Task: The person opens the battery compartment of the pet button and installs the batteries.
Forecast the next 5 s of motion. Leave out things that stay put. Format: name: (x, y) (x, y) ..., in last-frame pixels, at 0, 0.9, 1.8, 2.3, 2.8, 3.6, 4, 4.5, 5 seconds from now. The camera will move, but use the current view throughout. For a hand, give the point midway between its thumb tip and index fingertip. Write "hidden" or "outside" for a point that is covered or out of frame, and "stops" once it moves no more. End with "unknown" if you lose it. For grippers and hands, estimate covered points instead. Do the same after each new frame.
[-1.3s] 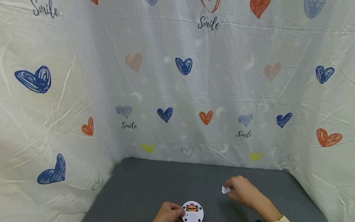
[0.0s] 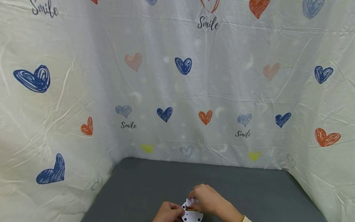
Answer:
right hand: (179, 200) (178, 203) (179, 200) (179, 200) (180, 198) (184, 200) (190, 199) (191, 209) (191, 210)

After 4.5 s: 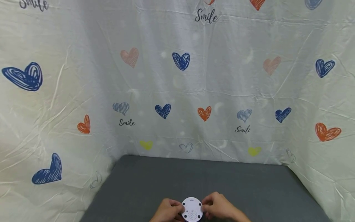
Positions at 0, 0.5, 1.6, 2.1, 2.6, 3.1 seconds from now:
round pink and white pet button: (192, 210) (192, 209) (199, 191) (201, 199) (201, 204) (201, 206)
left hand: (173, 206) (174, 205) (181, 190) (181, 198) (180, 202) (181, 207)
right hand: (190, 206) (190, 207) (198, 191) (201, 198) (198, 204) (199, 208)

